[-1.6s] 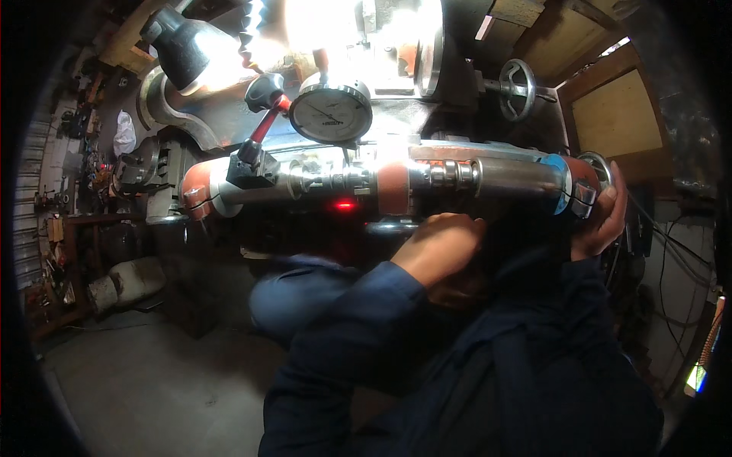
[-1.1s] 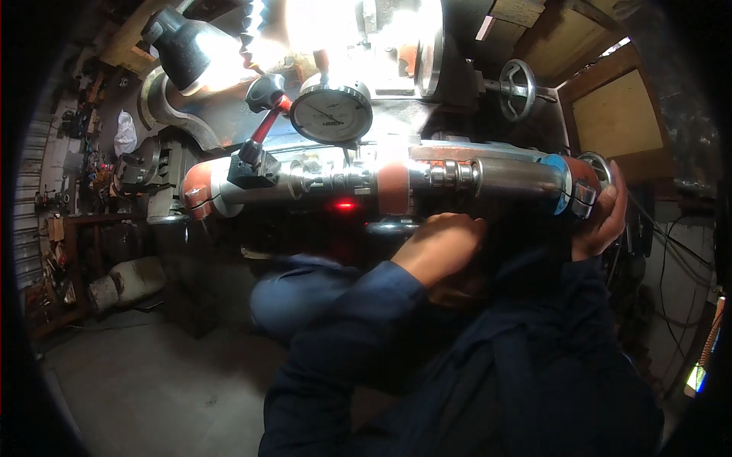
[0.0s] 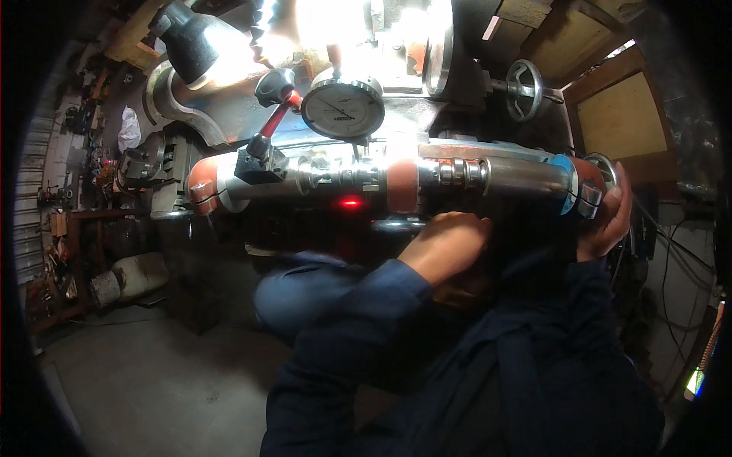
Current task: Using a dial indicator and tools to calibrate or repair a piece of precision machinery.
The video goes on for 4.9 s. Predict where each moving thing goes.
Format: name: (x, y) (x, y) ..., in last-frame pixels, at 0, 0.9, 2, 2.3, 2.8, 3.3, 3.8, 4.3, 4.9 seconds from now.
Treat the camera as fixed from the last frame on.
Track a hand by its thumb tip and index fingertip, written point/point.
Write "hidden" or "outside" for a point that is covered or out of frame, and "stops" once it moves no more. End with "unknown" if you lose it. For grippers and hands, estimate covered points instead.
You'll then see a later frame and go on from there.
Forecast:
chrome spindle handwheel: (603, 175) (604, 176) (602, 176) (603, 178) (604, 178) (607, 181) (600, 180) (587, 166) (593, 173)
small thin metal hex key: hidden hidden hidden hidden hidden (348, 167) (298, 169) (250, 172) (261, 158)
left hand: (480, 241)/(478, 233) (485, 249)/(476, 242) (248, 215)/(267, 201) (257, 199)/(279, 197) (272, 187)/(281, 185) (338, 172)/(342, 164) (310, 185)/(322, 184) (239, 193)/(246, 173) (255, 168)/(275, 168)
right hand: (623, 192)/(620, 165) (618, 196)/(619, 172) (608, 190)/(612, 158) (610, 197)/(615, 163) (610, 196)/(617, 163) (614, 198)/(616, 161) (599, 186)/(597, 152) (584, 201)/(582, 200) (602, 201)/(594, 206)

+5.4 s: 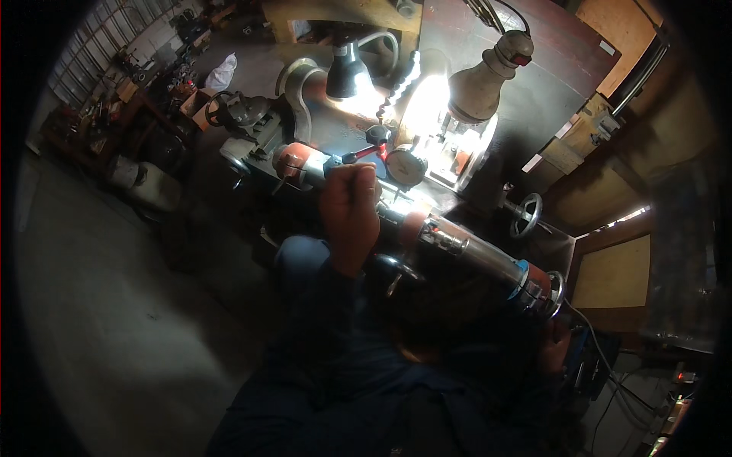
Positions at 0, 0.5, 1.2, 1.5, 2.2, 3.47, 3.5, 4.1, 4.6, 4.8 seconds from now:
small thin metal hex key: (372, 167) (395, 192) hidden hidden hidden hidden hidden (337, 164) (341, 167) (351, 170)
left hand: (367, 171)/(369, 171) (387, 198)/(387, 195) (347, 197)/(355, 197) (317, 182)/(325, 183) (326, 182)/(332, 183) (328, 175)/(338, 177) (329, 176)/(338, 177) (334, 171)/(338, 166) (331, 170)/(343, 173) (337, 172)/(349, 176)
right hand: (547, 321)/(543, 323) (550, 320)/(546, 321) (553, 319)/(547, 322) (573, 296)/(564, 299) (539, 293)/(545, 282) (559, 276)/(550, 276) (557, 277)/(549, 276) (549, 322)/(545, 318) (556, 305)/(553, 319) (547, 312)/(545, 316)

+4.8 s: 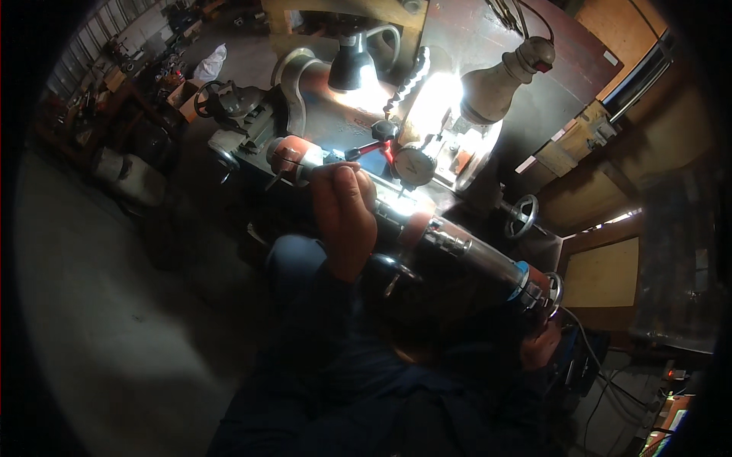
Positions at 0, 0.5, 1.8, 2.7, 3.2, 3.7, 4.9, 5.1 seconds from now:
small thin metal hex key: (357, 167) hidden (410, 183) (334, 169) (332, 169) (329, 171) (377, 187) (389, 201)
left hand: (343, 169)/(355, 173) (370, 179)/(373, 186) (401, 186)/(401, 185) (332, 174)/(334, 171) (330, 175)/(328, 169) (322, 177)/(324, 172) (377, 188)/(375, 186) (387, 199)/(382, 196)
right hand: (543, 312)/(541, 316) (539, 315)/(538, 309) (538, 314)/(538, 310) (562, 307)/(557, 304) (557, 278)/(546, 279) (535, 317)/(535, 313) (573, 281)/(556, 269) (557, 284)/(558, 266)

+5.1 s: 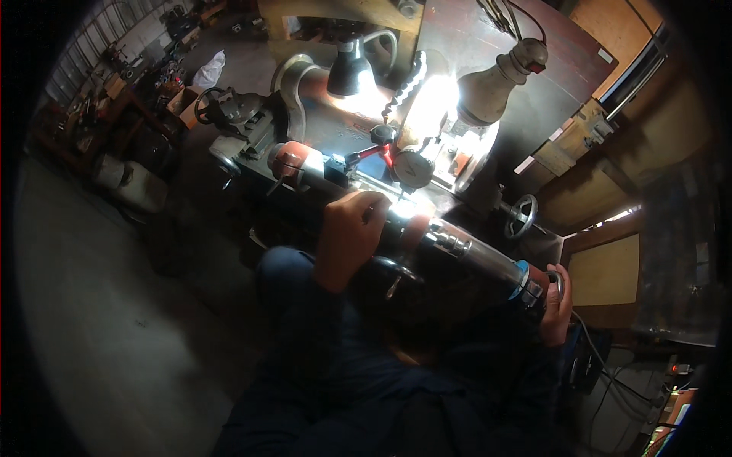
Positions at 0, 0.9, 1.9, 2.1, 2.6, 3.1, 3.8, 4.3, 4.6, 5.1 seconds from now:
small thin metal hex key: (389, 203) hidden (393, 203) (383, 196) (355, 176) (369, 179) (373, 183) hidden hidden hidden
left hand: (387, 202)/(382, 199) (399, 215)/(391, 222) (388, 213)/(387, 214) (391, 215)/(388, 218) (354, 180)/(352, 180) (364, 181)/(362, 180) (369, 184)/(367, 183) (390, 204)/(388, 202) (394, 208)/(389, 207) (405, 208)/(394, 216)
right hand: (557, 282)/(559, 265) (556, 295)/(563, 270) (560, 296)/(563, 270) (562, 290)/(562, 274) (541, 311)/(540, 309) (562, 310)/(557, 305) (561, 278)/(552, 278) (557, 287)/(556, 264) (556, 292)/(554, 265) (553, 292)/(556, 266)

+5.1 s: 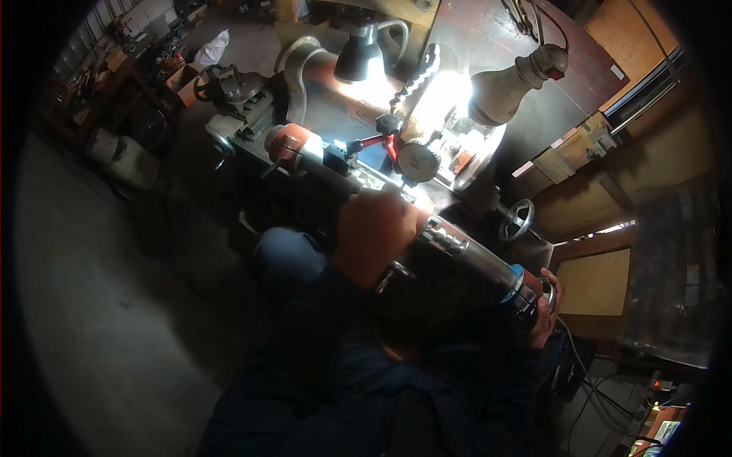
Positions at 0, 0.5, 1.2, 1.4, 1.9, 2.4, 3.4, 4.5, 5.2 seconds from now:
small thin metal hex key: hidden hidden (406, 202) (405, 204) (337, 150) (337, 155) stops
left hand: (405, 202)/(392, 209) (404, 206)/(396, 211) (402, 201)/(394, 207) (408, 205)/(398, 209) (333, 156)/(330, 151) (336, 160)/(330, 156) (339, 162)/(334, 160) stops
right hand: (545, 299)/(550, 273) (545, 299)/(550, 272) (544, 298)/(551, 272) (538, 297)/(549, 278) (526, 323)/(534, 314) (548, 320)/(541, 318) (556, 282)/(545, 282) (552, 317)/(541, 314) (567, 294)/(556, 296)

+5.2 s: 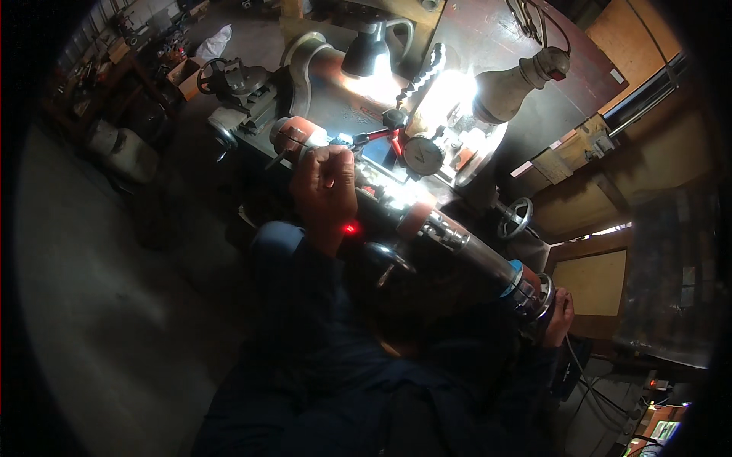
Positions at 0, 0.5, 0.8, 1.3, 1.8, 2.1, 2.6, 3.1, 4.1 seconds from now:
small thin metal hex key: (349, 150) (372, 157) (386, 171) hidden hidden hidden (407, 193) (383, 176) (328, 141)
left hand: (347, 154)/(343, 153) (367, 158)/(365, 159) (382, 169)/(379, 171) (391, 195)/(393, 190) (406, 195)/(396, 202) (407, 198)/(401, 206) (405, 196)/(396, 201) (411, 194)/(402, 196) (326, 145)/(324, 141)
right hand: (565, 291)/(553, 293) (531, 289)/(533, 281) (561, 291)/(544, 285) (539, 302)/(535, 300) (536, 301)/(527, 302) (538, 302)/(531, 298) (536, 302)/(532, 301) (544, 287)/(542, 283) (561, 296)/(553, 296)

